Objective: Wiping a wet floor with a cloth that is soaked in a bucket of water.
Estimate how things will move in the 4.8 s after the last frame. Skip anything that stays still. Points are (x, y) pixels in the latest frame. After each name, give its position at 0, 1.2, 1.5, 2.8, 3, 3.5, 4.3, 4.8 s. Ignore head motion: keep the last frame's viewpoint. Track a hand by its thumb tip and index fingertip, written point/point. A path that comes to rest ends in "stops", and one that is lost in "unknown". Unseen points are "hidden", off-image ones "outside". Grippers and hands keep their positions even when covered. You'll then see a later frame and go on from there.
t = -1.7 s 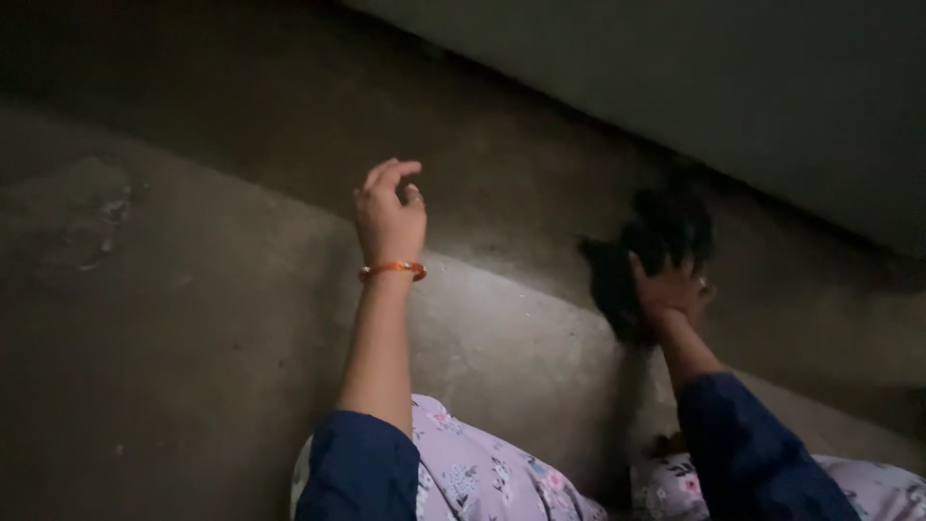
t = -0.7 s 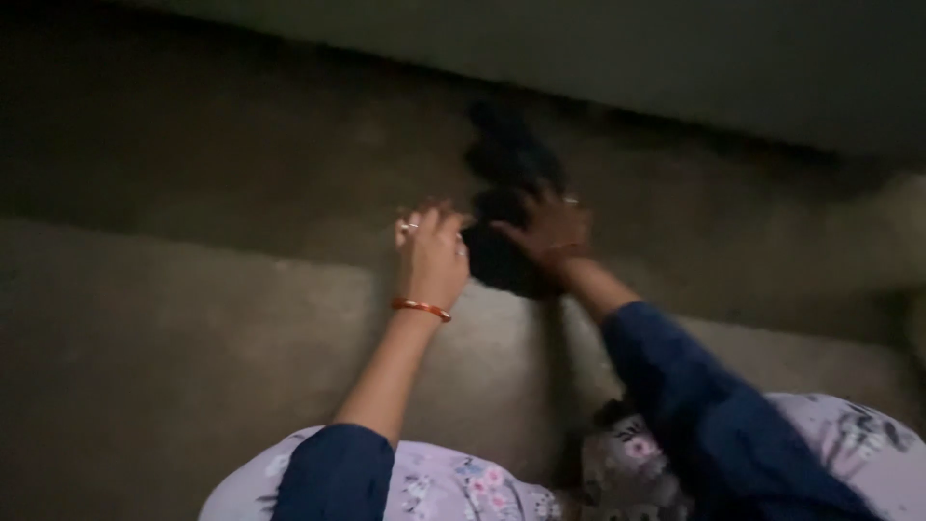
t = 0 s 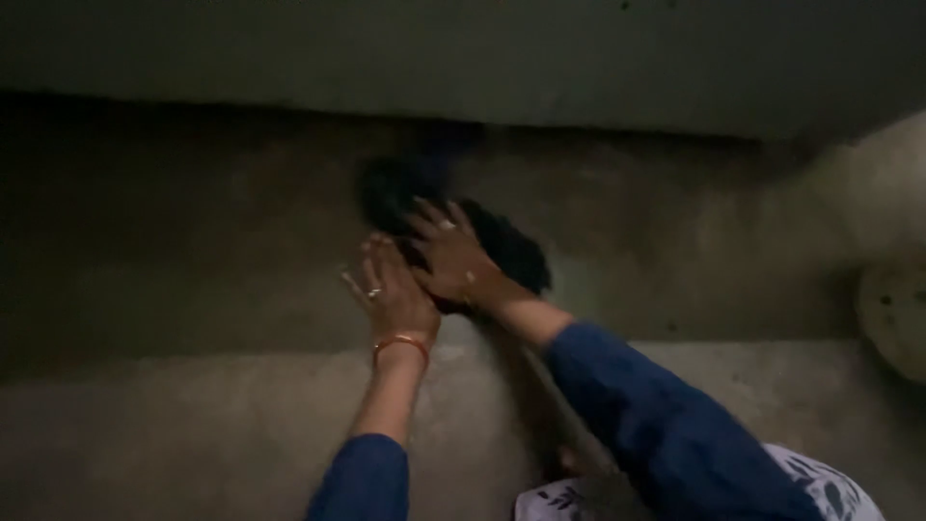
dark wet cloth: (449, 232) (771, 278) (614, 205) (860, 216) (851, 188) (787, 222) (875, 252) (855, 343)
left hand: (417, 281)/(390, 232) (556, 203)/(544, 200) (548, 195)/(545, 192) (665, 273)/(689, 188) (667, 272)/(690, 188) (678, 286)/(693, 192) (685, 282)/(684, 208) (617, 323)/(636, 227)
right hand: (408, 266)/(409, 220) (706, 276)/(765, 238) (550, 211)/(568, 183) (836, 186)/(880, 166) (807, 152)/(834, 140) (765, 234)/(783, 205) (826, 251)/(869, 240) (777, 332)/(811, 309)

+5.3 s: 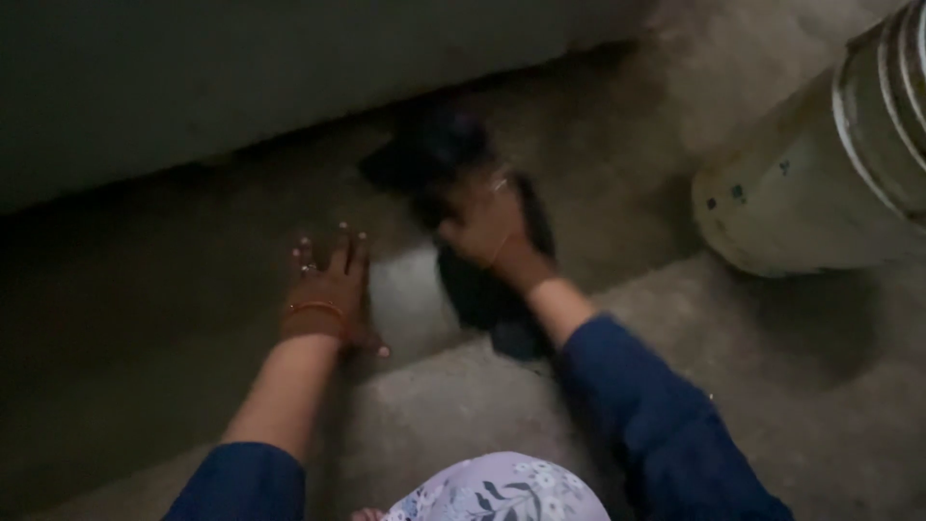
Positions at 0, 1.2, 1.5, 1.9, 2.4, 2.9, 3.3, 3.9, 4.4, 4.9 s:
dark wet cloth: (475, 224) outside outside outside (662, 460) outside outside (317, 515) (683, 380) (691, 471)
left hand: (384, 357)/(361, 234) outside/(598, 462) outside/(602, 460) outside/(576, 435) outside outside outside outside/(158, 470) outside/(128, 433) (152, 481)/(167, 432)
right hand: (442, 229)/(447, 187) outside outside/(901, 503) (859, 502)/(914, 471) (548, 428)/(601, 397) outside/(379, 473) (767, 514)/(821, 498) outside/(228, 519) (662, 388)/(705, 339) (564, 459)/(627, 402)

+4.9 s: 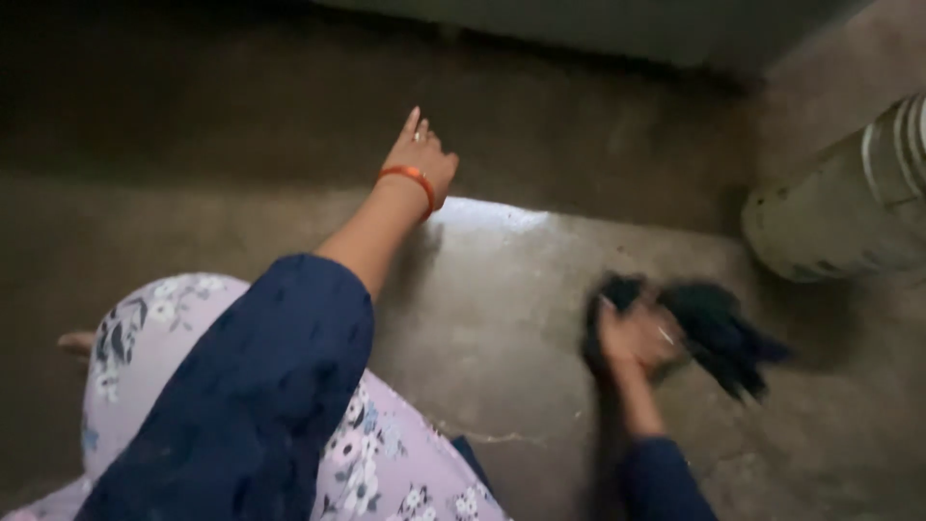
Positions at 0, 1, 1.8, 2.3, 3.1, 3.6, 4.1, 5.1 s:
dark wet cloth: (677, 330) (730, 385) (426, 202) (685, 335) (576, 184) (681, 285) (593, 170) (697, 367)
left hand: (437, 175)/(441, 163) (419, 177)/(423, 164) (411, 186)/(414, 166) (433, 210)/(435, 169) (428, 194)/(436, 164) (422, 212)/(447, 168) (423, 206)/(446, 173) (432, 215)/(444, 195)
right hand: (603, 301)/(655, 286) (695, 365)/(737, 378) (406, 220)/(421, 199) (664, 329)/(700, 339) (559, 188)/(582, 162) (658, 285)/(698, 296) (532, 158)/(567, 156) (629, 339)/(669, 351)

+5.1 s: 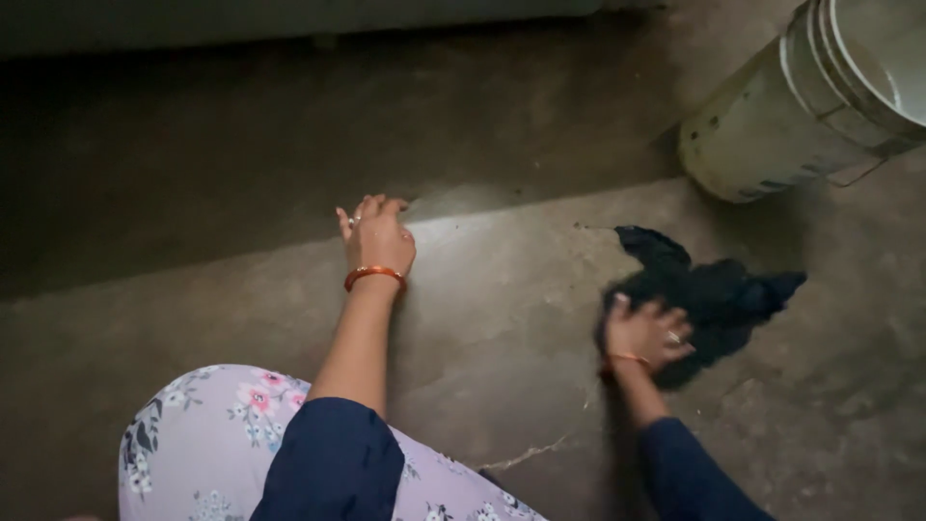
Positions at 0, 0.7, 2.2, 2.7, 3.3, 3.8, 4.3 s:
dark wet cloth: (692, 307) (470, 272) (626, 273) (577, 303) (485, 193) (680, 310) (357, 249)
left hand: (396, 230)/(402, 205) (401, 245)/(405, 221) (406, 234)/(413, 217) (407, 221)/(415, 201) (405, 223)/(407, 201) (396, 209)/(399, 187) (377, 227)/(370, 201)
right hand: (621, 297)/(661, 297) (486, 317)/(494, 283) (658, 253)/(682, 229) (526, 332)/(550, 283) (483, 222)/(486, 185) (630, 317)/(667, 289) (336, 276)/(331, 241)

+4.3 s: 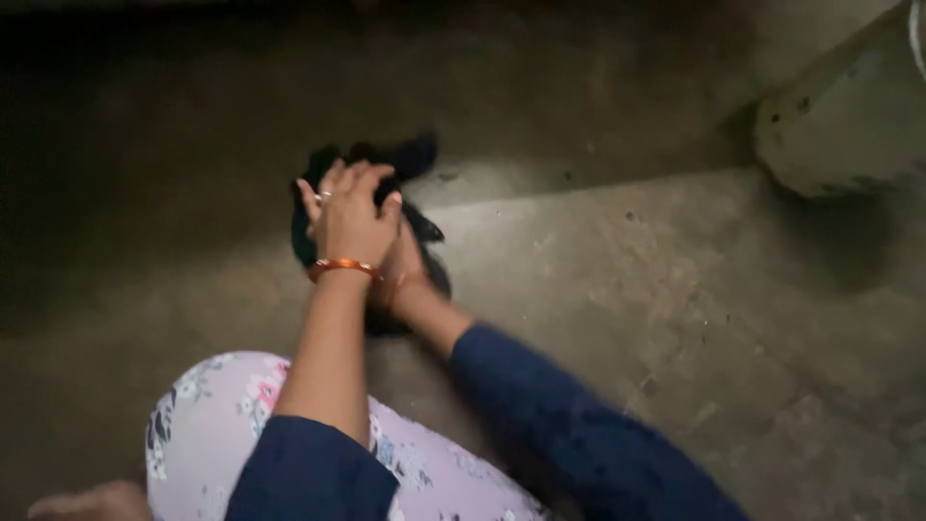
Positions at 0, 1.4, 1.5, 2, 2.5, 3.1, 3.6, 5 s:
dark wet cloth: (379, 224) (488, 288) (501, 279) (546, 231) (225, 231) outside outside outside
left hand: (397, 201)/(389, 173) (110, 345)/(111, 304) (49, 425)/(59, 379) outside outside outside outside outside
right hand: (356, 251)/(352, 215) (427, 334)/(443, 266) (441, 317)/(455, 253) (494, 249)/(523, 206) (187, 289)/(153, 224) outside outside outside

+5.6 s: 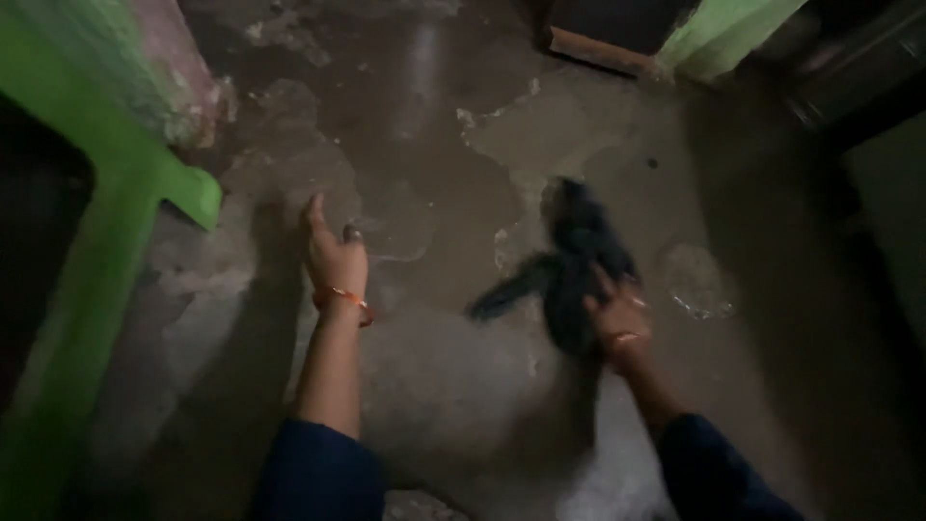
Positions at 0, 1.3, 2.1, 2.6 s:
dark wet cloth: (576, 275) (528, 225) (344, 253) (323, 205)
left hand: (349, 228)/(321, 195) (399, 198)/(387, 168) (198, 165)/(221, 121) (179, 109)/(214, 56)
right hand: (575, 294)/(587, 257) (533, 252)/(538, 218) (292, 250)/(279, 223) (234, 186)/(233, 154)

